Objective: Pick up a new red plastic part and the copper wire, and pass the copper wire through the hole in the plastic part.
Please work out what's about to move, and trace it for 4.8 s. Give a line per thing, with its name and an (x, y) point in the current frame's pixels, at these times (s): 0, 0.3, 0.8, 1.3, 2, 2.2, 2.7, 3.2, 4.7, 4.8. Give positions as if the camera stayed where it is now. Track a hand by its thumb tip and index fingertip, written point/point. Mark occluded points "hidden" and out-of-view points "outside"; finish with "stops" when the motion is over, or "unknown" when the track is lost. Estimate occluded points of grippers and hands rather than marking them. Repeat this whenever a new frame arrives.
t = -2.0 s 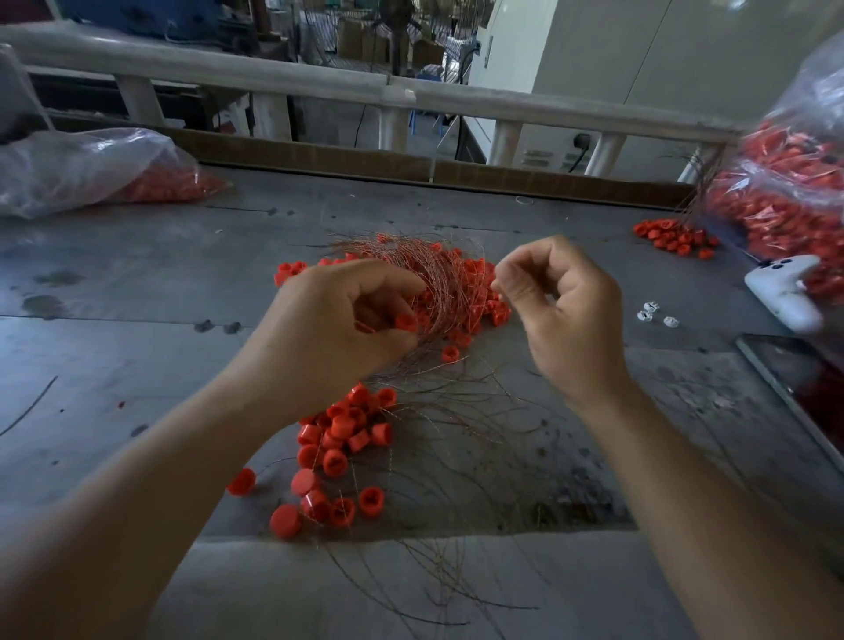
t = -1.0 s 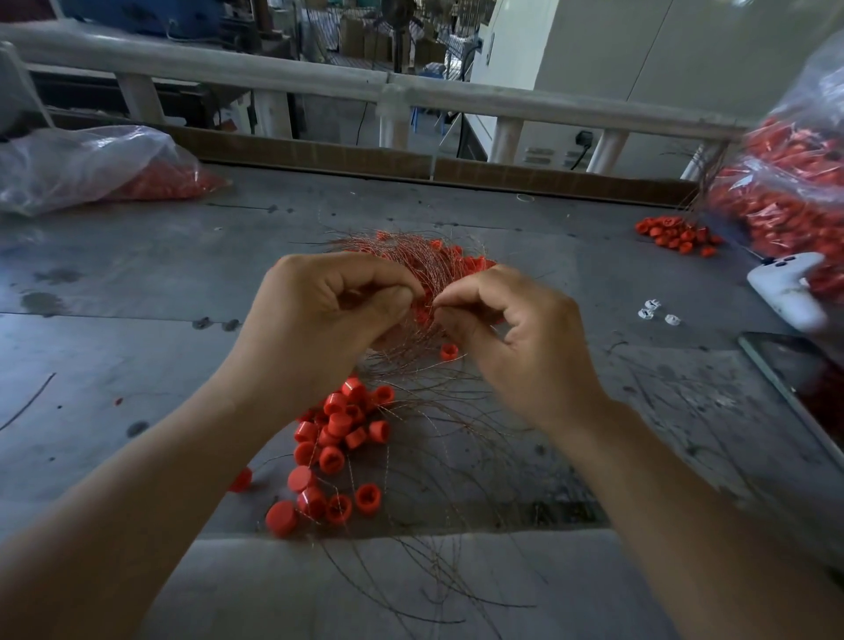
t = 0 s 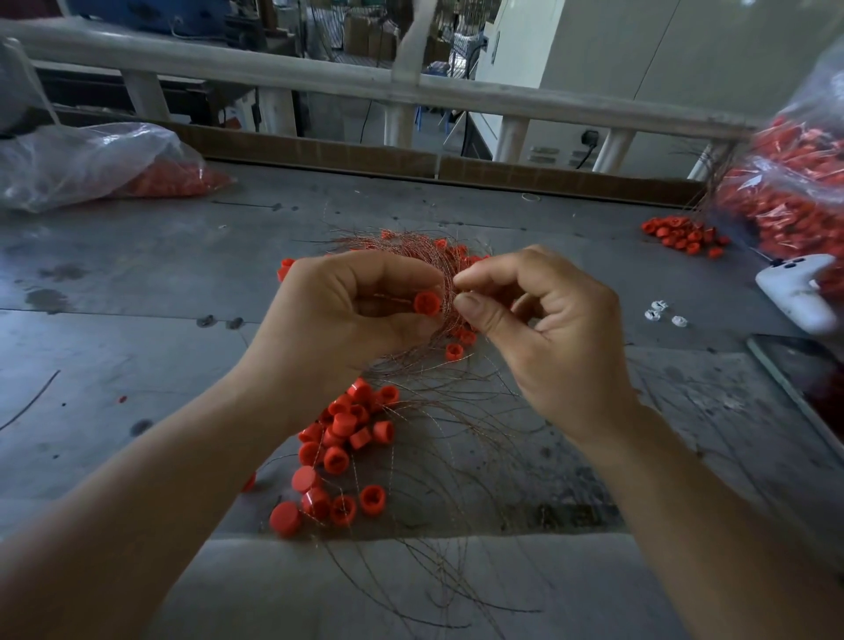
red plastic cap: (427, 303) (429, 297) (437, 292) (434, 294) (434, 291) (432, 294) (438, 290) (423, 275) stops
thin copper wire: (450, 288) (447, 302) (456, 295) (455, 297) (456, 294) (456, 296) (458, 321) stops
left hand: (440, 332)/(451, 282) (445, 327)/(456, 278) (423, 321)/(455, 272) (422, 318)/(455, 261) (420, 317)/(451, 266) (419, 322)/(457, 283) (425, 318)/(463, 287) (411, 304)/(444, 273) (419, 300)/(445, 268) (418, 303)/(447, 269)
right hand: (452, 291)/(450, 269) (450, 299)/(448, 296) (465, 292)/(460, 295) (460, 293)/(457, 294) (460, 291)/(457, 292) (459, 293)/(456, 289) (441, 331)/(477, 286) (482, 339)/(479, 349) (503, 328)/(498, 317) (501, 333)/(501, 325)

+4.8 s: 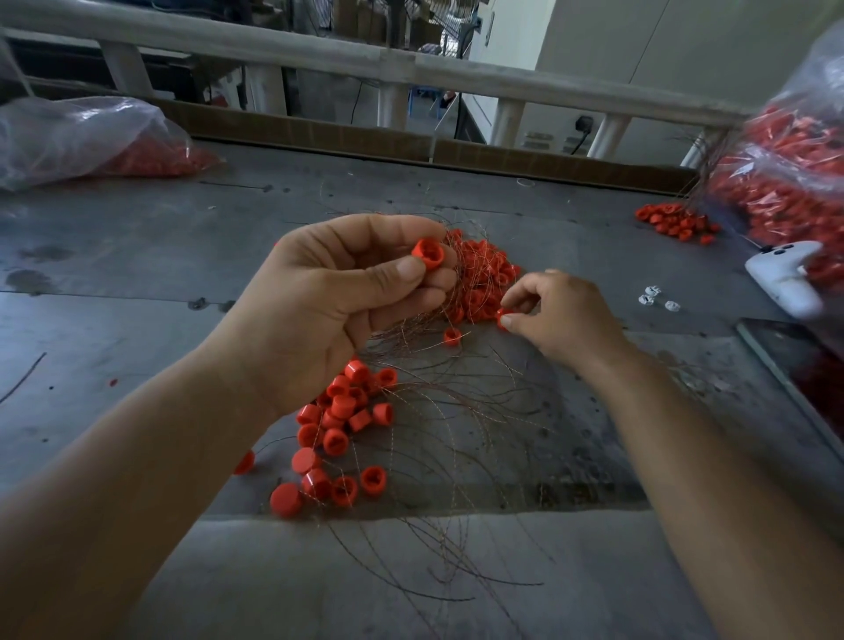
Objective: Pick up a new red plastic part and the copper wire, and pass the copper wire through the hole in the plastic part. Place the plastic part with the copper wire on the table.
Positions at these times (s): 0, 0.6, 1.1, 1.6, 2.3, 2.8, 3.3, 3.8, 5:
red plastic cap: (427, 253) (429, 259) (432, 268) (435, 289) (431, 292) (423, 287) (429, 295) (434, 304) hidden
small red plastic insert: (502, 318) (495, 323) (513, 292) (490, 270) (466, 277) (437, 286) (437, 295) (439, 304) hidden
left hand: (419, 281)/(450, 246) (415, 286)/(454, 252) (417, 294)/(449, 259) (426, 313)/(461, 277) (425, 314)/(446, 280) (426, 308)/(447, 277) (430, 315)/(458, 286) (431, 323)/(461, 306) (469, 334)/(480, 241)
right hand: (498, 317)/(498, 309) (494, 321)/(489, 312) (509, 291)/(507, 281) (486, 270)/(469, 257) (466, 292)/(451, 273) (425, 305)/(432, 269) (424, 309)/(426, 273) (426, 317)/(429, 279) (417, 327)/(425, 327)

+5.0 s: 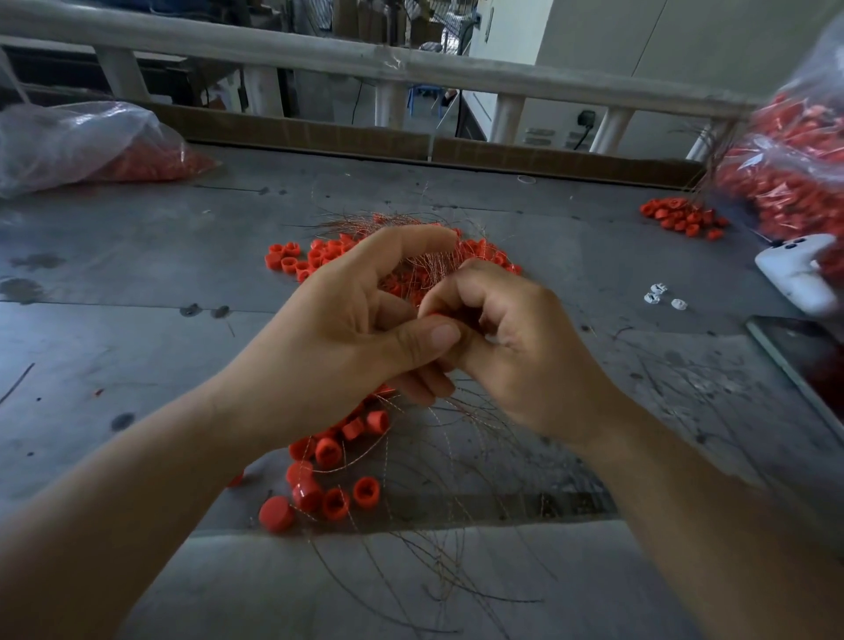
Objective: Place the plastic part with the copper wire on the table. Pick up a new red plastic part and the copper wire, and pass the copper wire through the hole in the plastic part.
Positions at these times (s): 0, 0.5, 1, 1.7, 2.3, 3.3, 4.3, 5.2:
thin copper wire: hidden (439, 281) (418, 284) (430, 382) hidden hidden hidden hidden
thin copper wire: hidden hidden hidden hidden (500, 268) (462, 311) (516, 237) (543, 213)
left hand: (459, 340)/(471, 241) (390, 259)/(438, 213) (323, 282)/(343, 259) (364, 322)/(348, 331) (336, 309)/(348, 303) (288, 268)/(295, 255) (499, 309)/(492, 296) (462, 266)/(461, 267)
right hand: (408, 333)/(415, 333) (453, 257)/(385, 271) (466, 296)/(461, 311) (442, 381)/(472, 384) (508, 233)/(519, 271) (469, 299)/(474, 316) (536, 223)/(538, 234) (549, 206)/(555, 216)

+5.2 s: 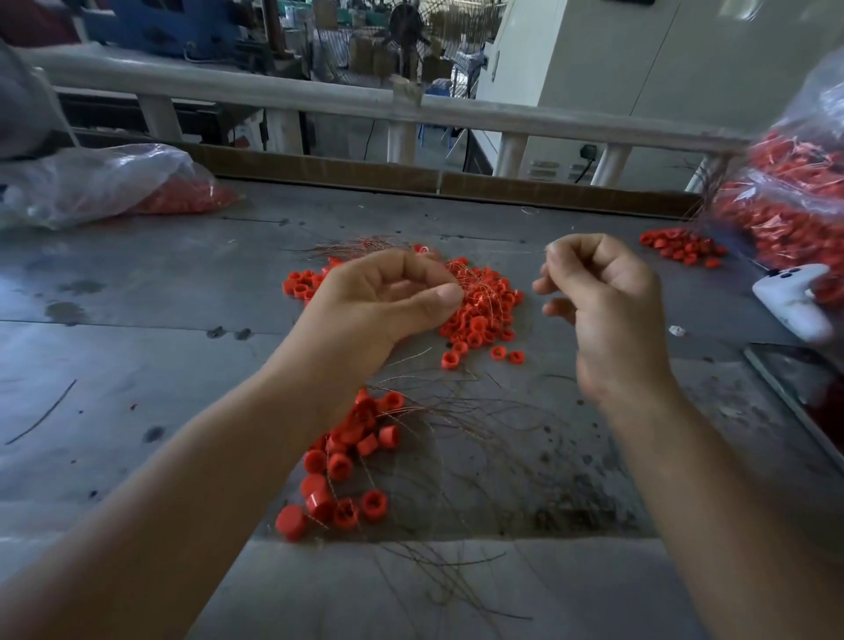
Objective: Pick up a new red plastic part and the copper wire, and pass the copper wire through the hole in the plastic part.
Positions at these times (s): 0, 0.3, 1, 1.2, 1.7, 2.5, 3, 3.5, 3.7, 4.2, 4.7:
red plastic cap: hidden (426, 286) (501, 383) (469, 352) (473, 383) (424, 318) (420, 312) (431, 310) stops
thin copper wire: (538, 251) (524, 259) (466, 318) (491, 301) (556, 242) (532, 250) (441, 321) (452, 316) (458, 312) stops
left hand: (462, 301)/(462, 301) (425, 283)/(433, 290) (514, 402)/(522, 388) (473, 372)/(489, 364) (469, 395)/(496, 385) (427, 350)/(446, 307) (434, 350)/(445, 307) (423, 339)/(447, 297) (415, 328)/(447, 289) (417, 330)/(446, 290) (416, 335)/(450, 301)
right hand: (544, 245)/(548, 254) (524, 254)/(528, 263) (469, 294)/(453, 305) (514, 263)/(495, 287) (521, 254)/(511, 280) (536, 254)/(542, 243) (438, 321)/(439, 329) (450, 318)/(453, 331) (457, 312)/(461, 325) stops

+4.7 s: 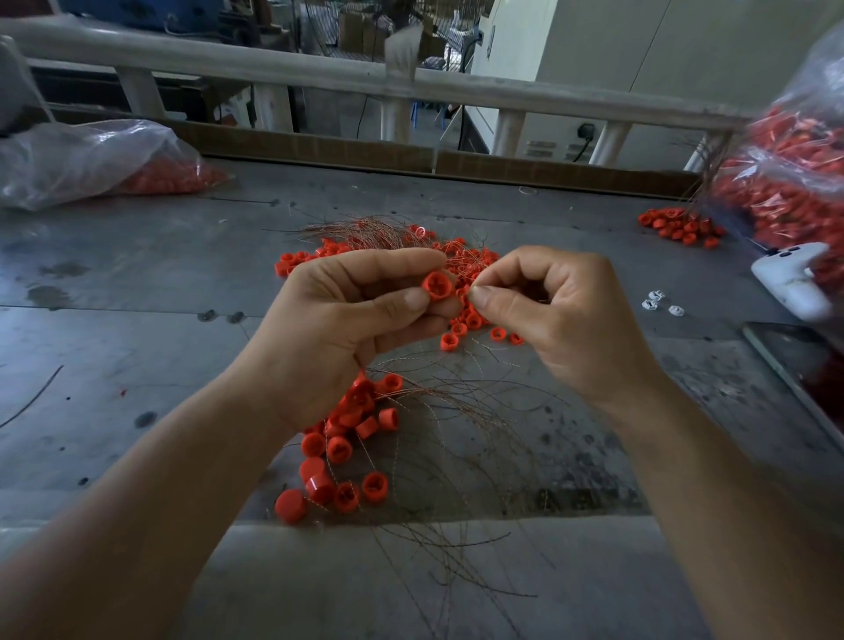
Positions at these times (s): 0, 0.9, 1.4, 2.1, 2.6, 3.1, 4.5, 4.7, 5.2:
red plastic cap: (438, 285) (434, 279) (438, 282) (442, 304) (439, 304) (429, 302) (436, 315) (439, 321) hidden
thin copper wire: (462, 290) (469, 319) (470, 322) hidden hidden hidden hidden hidden hidden
small red plastic insert: (516, 339) (516, 339) (514, 336) (485, 268) (467, 267) (429, 294) (432, 319) hidden hidden
left hand: (418, 312)/(453, 275) (425, 304)/(451, 271) (428, 304)/(455, 272) (430, 325)/(462, 303) (428, 325)/(456, 297) (423, 322)/(439, 295) (433, 333)/(456, 314) (429, 336)/(460, 308) (464, 339)/(463, 254)
right hand: (461, 291)/(467, 301) (521, 286)/(518, 291) (509, 337)/(508, 331) (499, 278)/(488, 272) (481, 289)/(458, 258) (440, 308)/(432, 278) (427, 320)/(428, 284) (425, 329)/(407, 287) (422, 327)/(426, 332)

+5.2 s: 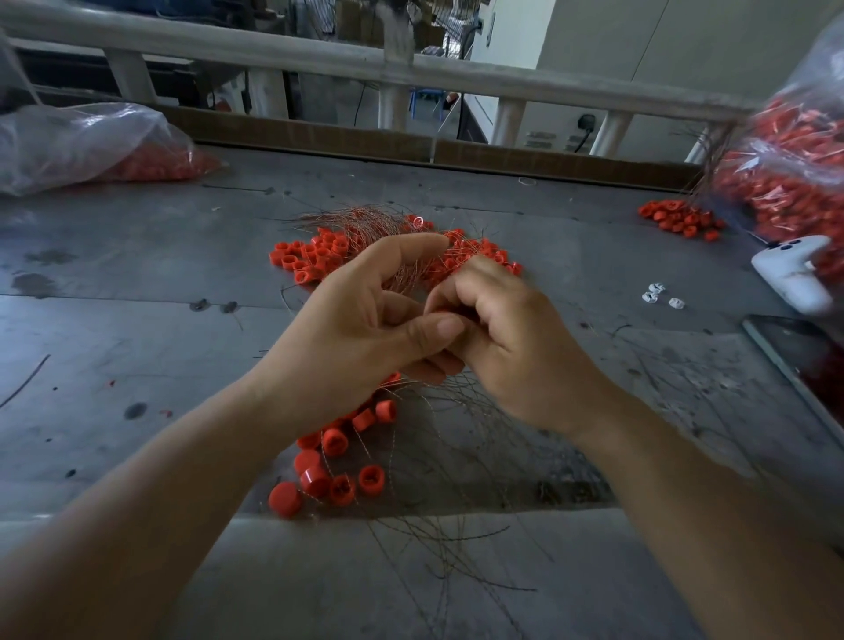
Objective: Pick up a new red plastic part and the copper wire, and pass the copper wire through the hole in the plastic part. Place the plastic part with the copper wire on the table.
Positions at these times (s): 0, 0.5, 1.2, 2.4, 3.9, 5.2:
red plastic cap: hidden hidden hidden (278, 249) (276, 248) (389, 315)
thin copper wire: hidden hidden hidden hidden (489, 263) (444, 301)
left hand: (464, 328)/(462, 241) (448, 290)/(459, 262) (381, 256)/(376, 227) (258, 253)/(280, 236) (325, 253)/(321, 234) (466, 310)/(453, 318)
right hand: (420, 317)/(424, 322) (414, 320)/(411, 299) (471, 292)/(463, 306) (446, 305)/(453, 313) (499, 255)/(503, 272) (450, 295)/(442, 280)

